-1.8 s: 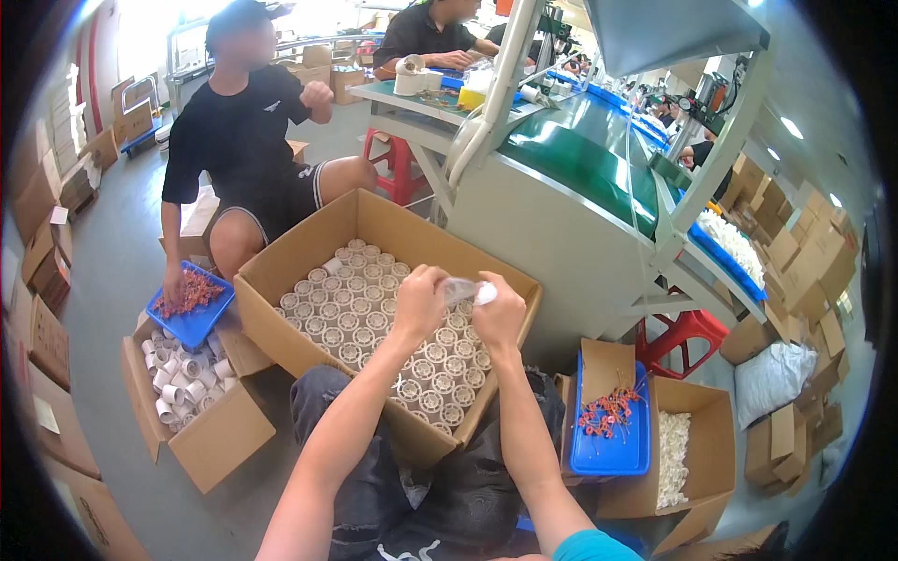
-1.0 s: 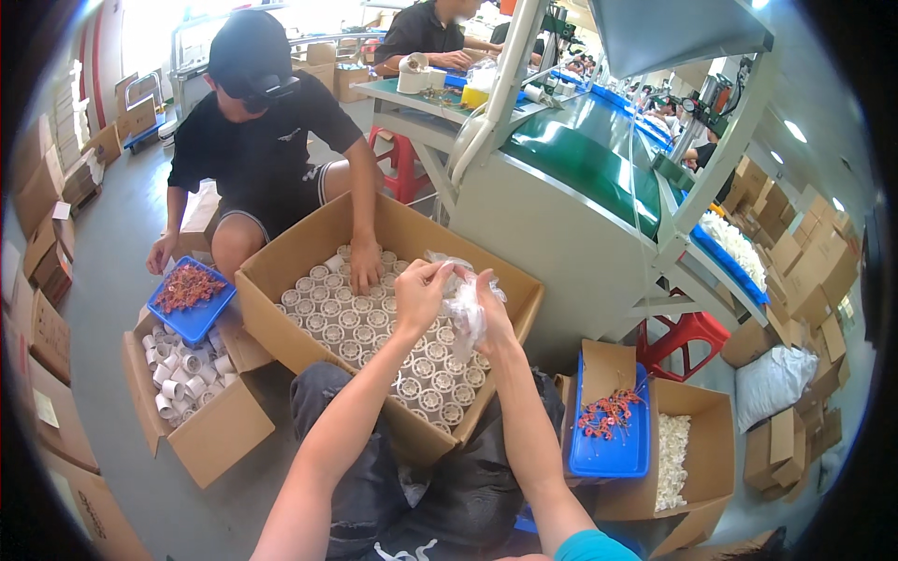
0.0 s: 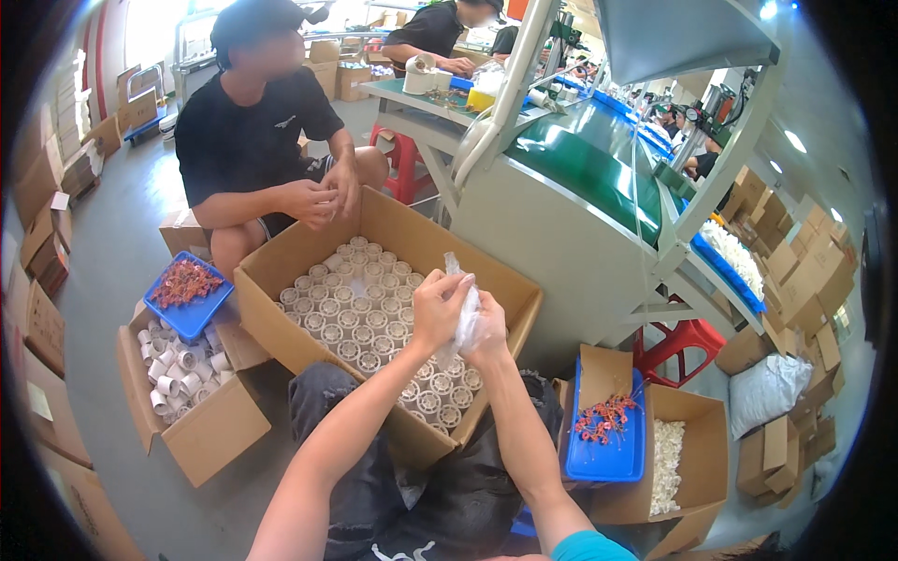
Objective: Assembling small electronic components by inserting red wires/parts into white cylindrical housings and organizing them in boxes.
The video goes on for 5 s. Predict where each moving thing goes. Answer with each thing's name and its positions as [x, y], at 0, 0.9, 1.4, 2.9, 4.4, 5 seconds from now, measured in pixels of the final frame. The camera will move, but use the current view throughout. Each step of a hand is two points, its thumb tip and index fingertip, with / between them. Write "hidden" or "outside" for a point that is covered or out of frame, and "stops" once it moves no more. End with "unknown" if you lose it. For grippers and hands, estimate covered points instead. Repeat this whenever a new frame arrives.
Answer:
crumpled clear plastic bag bundle: [466, 306] [469, 298] [473, 300] [471, 283] [494, 284] [496, 287]
left hand: [468, 283]/[468, 275] [467, 286]/[467, 277] [460, 276]/[460, 270] [471, 299]/[473, 289] stops
right hand: [480, 287]/[457, 284] [475, 294]/[461, 280] [469, 298]/[468, 280] [492, 283]/[474, 274] [488, 288]/[496, 267] [492, 285]/[496, 271]

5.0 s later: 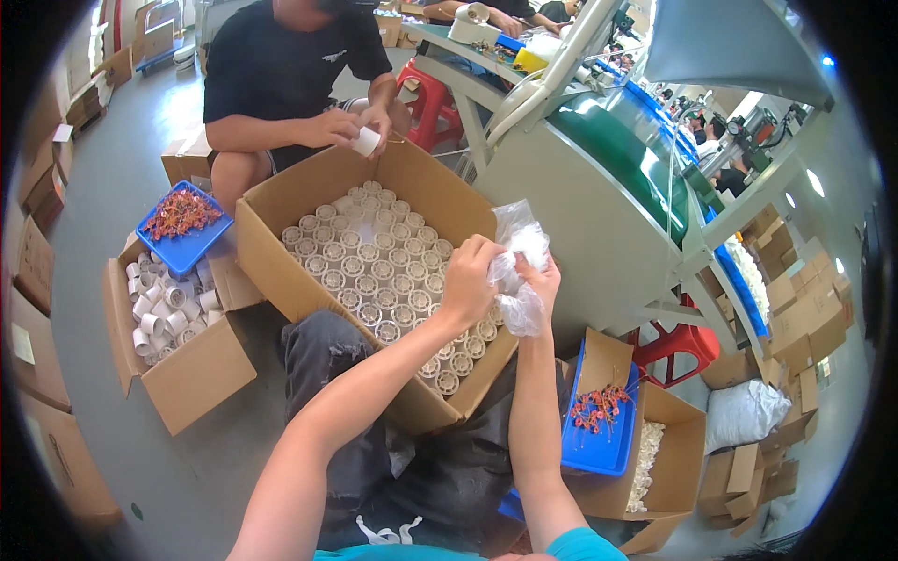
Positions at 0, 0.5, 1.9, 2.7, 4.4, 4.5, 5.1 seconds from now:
crumpled clear plastic bag bundle: [521, 255] [520, 249] [503, 269] hidden hidden hidden hidden
small clear plastic scrap: [521, 311] [483, 364] [483, 364] hidden hidden hidden hidden
left hand: [496, 269]/[500, 253] [514, 273]/[513, 259] [513, 260]/[498, 252] [471, 309]/[454, 231] [293, 254]/[297, 238] [313, 256]/[318, 240] [317, 257]/[314, 229]
right hand: [517, 253]/[522, 238] [533, 255]/[524, 238] [525, 251]/[508, 234] [444, 357]/[440, 352] outside unknown

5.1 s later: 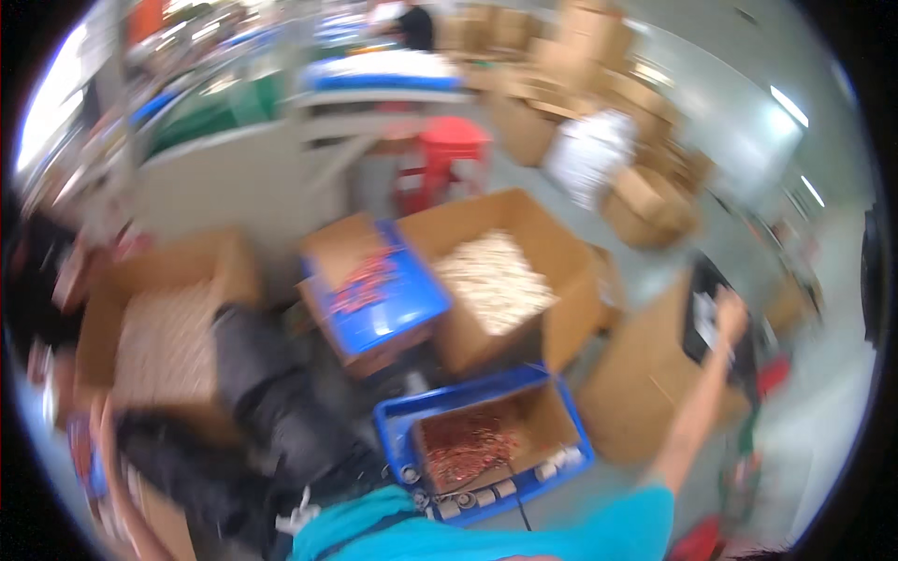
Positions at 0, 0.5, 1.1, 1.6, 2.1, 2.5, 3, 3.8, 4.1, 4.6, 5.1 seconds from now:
white cylindrical housing: hidden hidden hidden hidden hidden hidden [213, 319] [173, 299] [181, 297] [179, 334] [171, 312]
red wired contact part: hidden hidden hidden hidden hidden hidden hidden [404, 270] [385, 238] [194, 311] [189, 290]
left hand: [124, 352]/[117, 339] [209, 308]/[214, 279] [288, 187]/[290, 184] [247, 354]/[248, 329] [289, 377]/[284, 360] [281, 383]/[284, 371] [208, 331]/[204, 316] [188, 304]/[183, 287] [194, 304]/[195, 291] [190, 355]/[186, 331] [187, 314]/[163, 293]
right hand: [724, 289]/[729, 296] [446, 263]/[447, 248] [401, 401]/[397, 400] [334, 451]/[351, 467] [341, 447]/[364, 463] [344, 438]/[368, 455] [390, 304]/[390, 314] [404, 278]/[409, 272] [394, 240]/[393, 236] [200, 308]/[193, 304] [195, 293]/[188, 277]

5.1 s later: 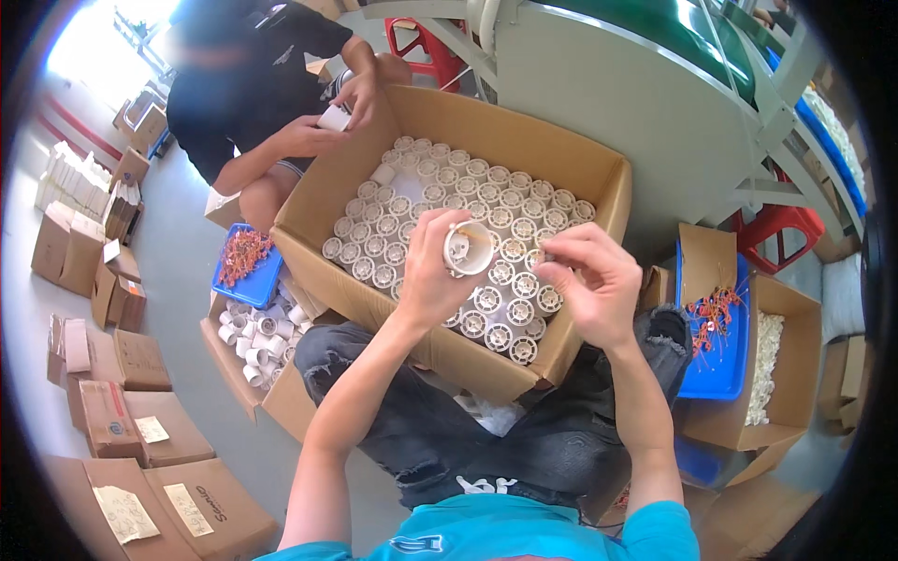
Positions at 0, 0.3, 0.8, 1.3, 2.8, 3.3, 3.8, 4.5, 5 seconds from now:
white cylindrical housing: [469, 248] [456, 246] [465, 253] [475, 263] [502, 283] [509, 290] [520, 224] hidden hidden
red wired contact part: [537, 258] [512, 263] [509, 269] [510, 271] hidden hidden [512, 226] hidden hidden
left hand: [490, 258]/[467, 220] [482, 249]/[458, 213] [488, 255]/[468, 221] [490, 267]/[480, 233] [516, 289]/[515, 261] [513, 295]/[520, 264] [530, 239]/[523, 198] outside [526, 337]/[541, 309]
right hand: [544, 266]/[547, 242] [544, 280]/[545, 259] [529, 286]/[527, 267] [523, 284]/[523, 266] [509, 286]/[503, 276] [514, 293]/[506, 279] [548, 245]/[545, 226] [630, 221]/[633, 204] [740, 296]/[749, 283]

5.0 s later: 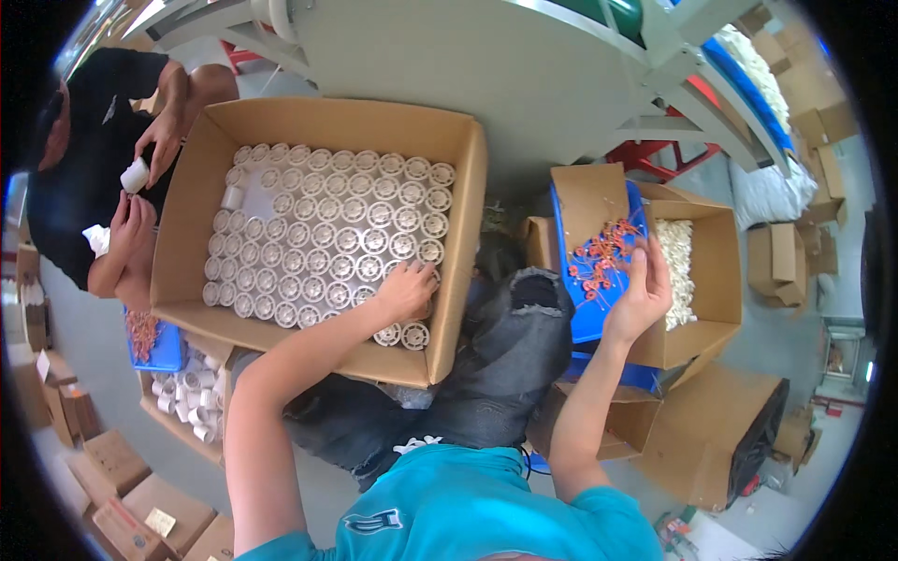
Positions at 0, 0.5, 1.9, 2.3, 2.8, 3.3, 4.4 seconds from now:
white cylindrical housing: hidden hidden [346, 251] [333, 241] [331, 234] [345, 238] [384, 265]
red wired contact part: hidden [607, 272] [388, 214] [407, 208] [394, 242] [378, 250] hidden
left hand: [421, 314]/[428, 282] [439, 280]/[442, 267] [381, 275]/[367, 239] [377, 261]/[355, 225] [354, 227]/[323, 203] [356, 239]/[336, 205] [396, 260]/[391, 237]
right hand: [636, 250]/[646, 234] [593, 287]/[601, 275] [403, 211]/[385, 197] [419, 217]/[412, 200] [412, 254]/[413, 238] [396, 261]/[397, 244] [385, 268]/[378, 255]

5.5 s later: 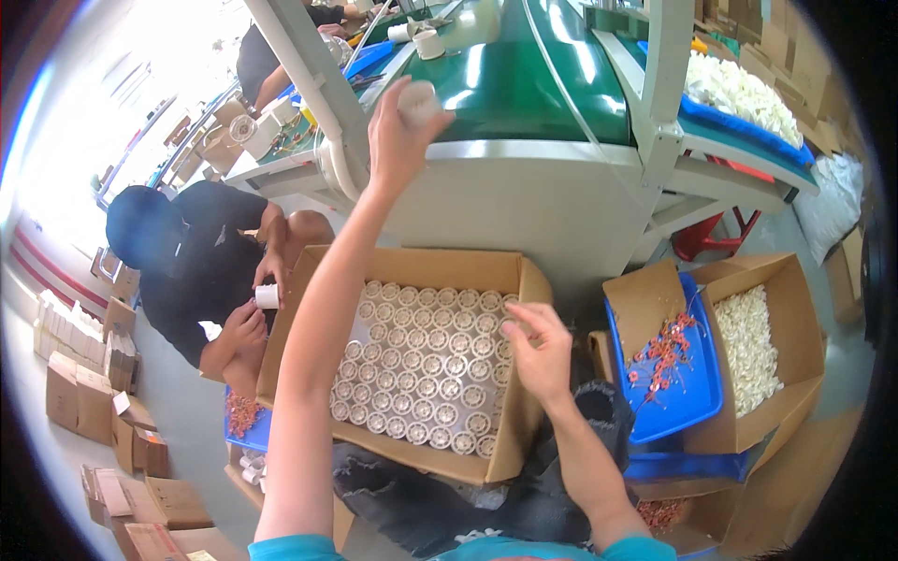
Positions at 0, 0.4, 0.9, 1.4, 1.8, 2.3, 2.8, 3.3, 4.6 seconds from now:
white cylindrical housing: [417, 102] [436, 79] [398, 76] stops
white cylindrical housing: hidden hidden hidden hidden [484, 385] [401, 350] [436, 391] [425, 356] [445, 373]
red wired contact part: hidden hidden [680, 338] [699, 334] [739, 335] [471, 328] [481, 337] [457, 360] hidden
left hand: [452, 115]/[409, 83] [452, 93]/[420, 59] [488, 379]/[487, 343] [493, 401]/[494, 370] [476, 387]/[481, 357] [430, 373]/[417, 333] [449, 419]/[454, 390] [447, 364]/[423, 333] [457, 372]/[443, 352]
right hand: [507, 326]/[507, 305] [527, 314]/[529, 291] [684, 337]/[690, 332] [699, 337]/[704, 327] [736, 338]/[743, 324] [488, 334]/[476, 318] [491, 341]/[484, 329] [475, 366]/[474, 355] [449, 380]/[445, 368]

